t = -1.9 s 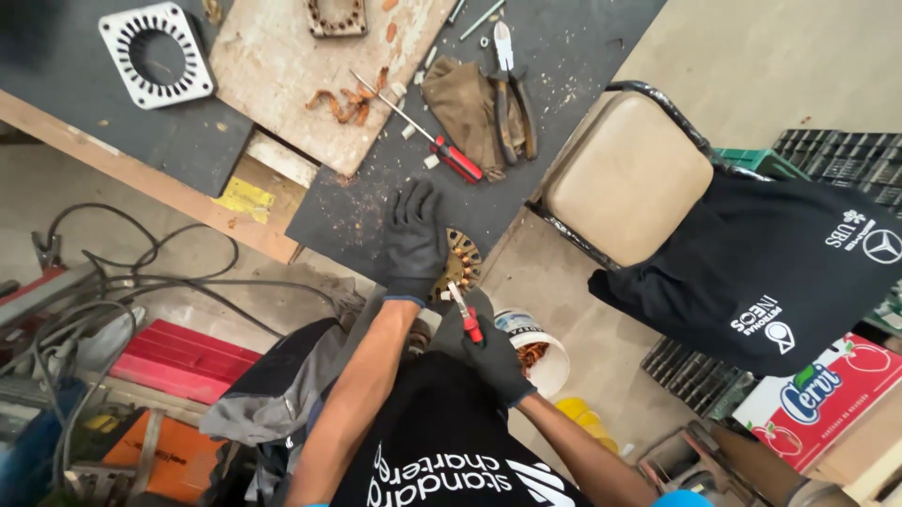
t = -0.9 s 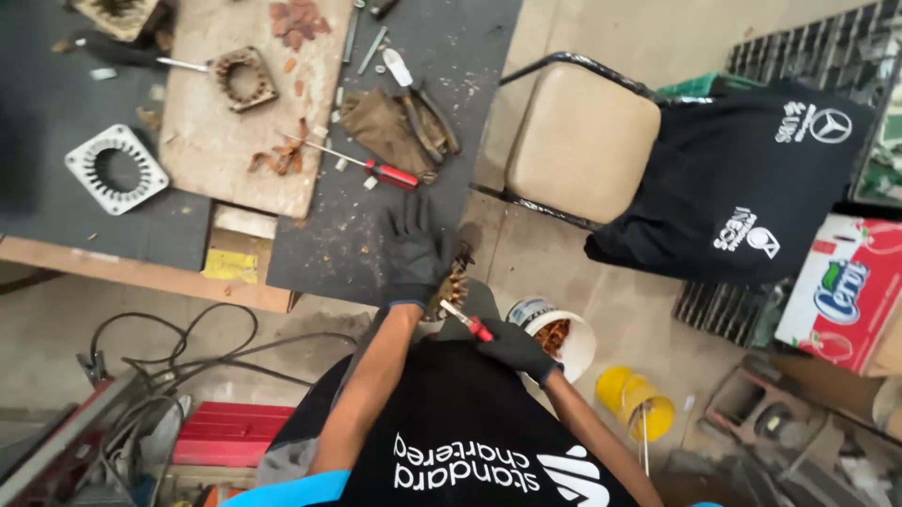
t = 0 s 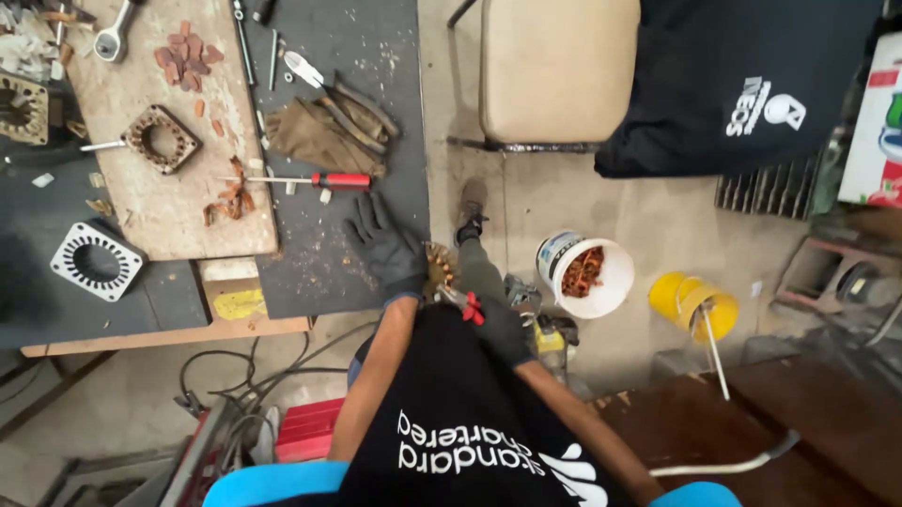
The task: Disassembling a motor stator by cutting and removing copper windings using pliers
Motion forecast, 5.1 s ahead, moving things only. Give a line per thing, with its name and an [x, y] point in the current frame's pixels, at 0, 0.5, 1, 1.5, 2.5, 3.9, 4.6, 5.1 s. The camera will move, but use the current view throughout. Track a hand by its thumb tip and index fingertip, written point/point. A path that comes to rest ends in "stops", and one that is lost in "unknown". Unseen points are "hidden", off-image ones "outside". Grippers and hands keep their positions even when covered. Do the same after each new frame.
red-handled pliers: [469, 307] [450, 305] [473, 284] [251, 228] [429, 199] [488, 279] [489, 270] [489, 269]
left hand: [409, 236]/[374, 193] [406, 233]/[372, 192] [395, 227]/[364, 189] [358, 218]/[334, 199] [398, 221]/[373, 180] [371, 223]/[356, 194] [403, 213]/[356, 186] [402, 217]/[357, 186]
right hand: [464, 323]/[473, 305] [441, 321]/[461, 297] [478, 312]/[494, 300] [265, 243]/[266, 237] [451, 230]/[426, 224] [493, 296]/[478, 267] [490, 279]/[487, 263] [497, 286]/[490, 276]

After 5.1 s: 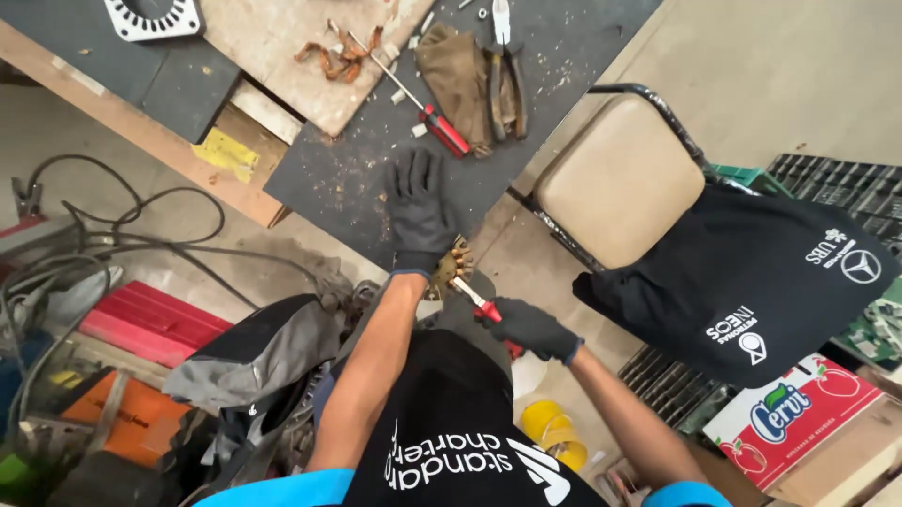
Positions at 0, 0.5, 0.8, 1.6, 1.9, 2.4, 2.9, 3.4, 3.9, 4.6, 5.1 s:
red-handled pliers: [486, 308] [484, 307] [487, 308] [485, 312] [480, 311] [482, 313] [473, 315] [473, 308] [467, 309] [460, 308] [453, 303]
left hand: [449, 210]/[439, 155] [448, 209]/[439, 153] [445, 199]/[437, 151] [447, 201]/[438, 150] [449, 201]/[436, 152] [447, 196]/[440, 146] [440, 196]/[438, 147] [453, 181]/[421, 145] [451, 189]/[426, 149] [453, 201]/[428, 148] [451, 202]/[429, 147]
right hand: [486, 329]/[480, 315] [489, 335]/[485, 312] [494, 334]/[504, 330] [486, 333]/[479, 325] [466, 323]/[483, 327] [491, 334]/[490, 336] [460, 330]/[468, 323] [460, 308]/[469, 307] [460, 303]/[463, 318] [454, 305]/[464, 316] [446, 299]/[461, 303]

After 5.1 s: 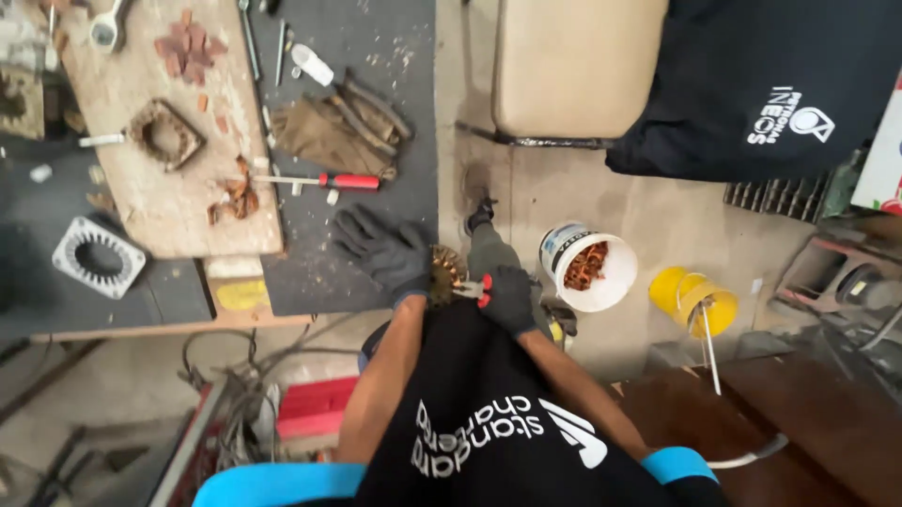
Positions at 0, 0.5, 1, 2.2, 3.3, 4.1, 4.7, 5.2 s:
red-handled pliers: [482, 290] [480, 286] [503, 271] [311, 200] [495, 256] [491, 254] [490, 251] [485, 268]
motor stator with copper windings: [443, 273] [441, 277] [444, 280] [413, 295] [423, 279] [426, 275] stops
curved copper winding piece: hidden hidden [487, 248] [175, 185] stops
left hand: [408, 228]/[354, 206] [406, 231]/[351, 208] [407, 233]/[352, 209] [328, 232]/[295, 233] [381, 233]/[340, 206] [388, 222]/[342, 205] [389, 230]/[339, 206] [396, 230]/[345, 204]
right hand: [474, 291]/[489, 285] [484, 273]/[489, 277] [498, 276]/[507, 264] [342, 225]/[339, 212] [522, 264]/[511, 254] [500, 257]/[490, 248] [495, 259]/[485, 248] [509, 288]/[491, 276]

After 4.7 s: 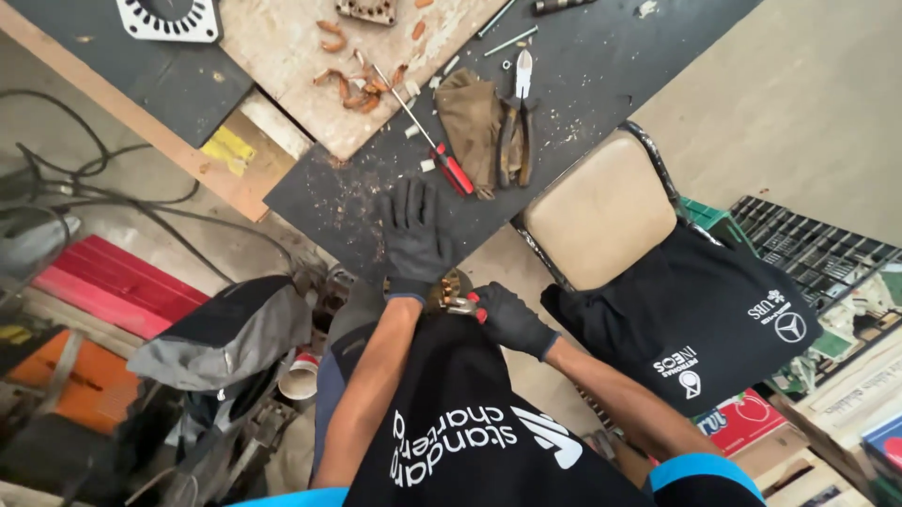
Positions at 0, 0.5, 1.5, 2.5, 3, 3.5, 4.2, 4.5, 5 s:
red-handled pliers: [474, 306] [481, 323] [477, 323] [473, 315] [469, 318] [451, 313] [476, 313] [471, 303] [466, 305]
left hand: [443, 234]/[433, 184] [444, 236]/[433, 185] [444, 231]/[438, 184] [446, 231]/[437, 179] [445, 235]/[435, 183] [444, 235]/[433, 183] [451, 232]/[443, 182] [442, 213]/[438, 167] [439, 223]/[435, 174]
right hand: [473, 315]/[471, 300] [488, 353]/[478, 332] [475, 337]/[487, 326] [464, 332]/[481, 314] [457, 334]/[479, 308] [445, 320]/[466, 308] [479, 336]/[470, 327] [478, 322]/[467, 326] [456, 310]/[475, 308]

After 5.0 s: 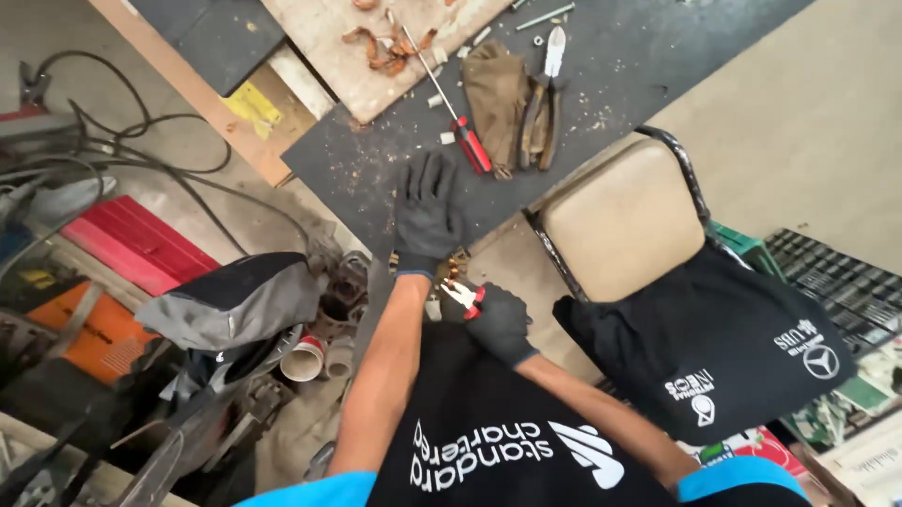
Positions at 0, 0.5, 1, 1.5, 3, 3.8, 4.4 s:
red-handled pliers: [472, 300] [467, 290] [501, 300] [461, 127] [471, 265] [461, 288] [473, 317]
U-shaped copper winding piece: hidden hidden [484, 276] [411, 41] [414, 8] stops
left hand: [453, 211]/[454, 160] [453, 219]/[452, 161] [452, 214]/[454, 159] [452, 204]/[441, 167] [438, 196]/[444, 163] [430, 205]/[381, 177] [422, 204]/[384, 171]
right hand: [461, 304]/[481, 304] [460, 288]/[472, 277] [488, 309]/[506, 283] [461, 157]/[462, 150] [455, 273]/[449, 272] [442, 292]/[440, 289] [470, 353]/[455, 323]

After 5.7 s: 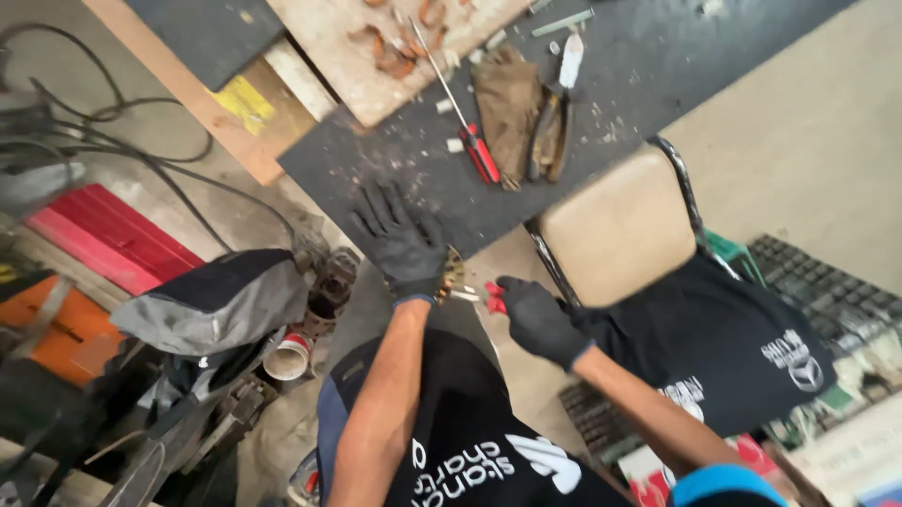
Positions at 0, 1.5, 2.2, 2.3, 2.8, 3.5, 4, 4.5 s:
red-handled pliers: [492, 296] [426, 350] [431, 344] [433, 347] [451, 372] [462, 337] [466, 330] [462, 317]
motor stator with copper windings: [445, 275] [433, 283] [429, 281] [431, 283] [427, 285] [432, 281] stops
right hand: [513, 312]/[494, 291] [432, 387]/[411, 363] [438, 375]/[421, 361] [439, 376]/[427, 368] [445, 405]/[446, 398] [462, 366]/[453, 352] [474, 351]/[471, 329] [461, 320]/[461, 303]

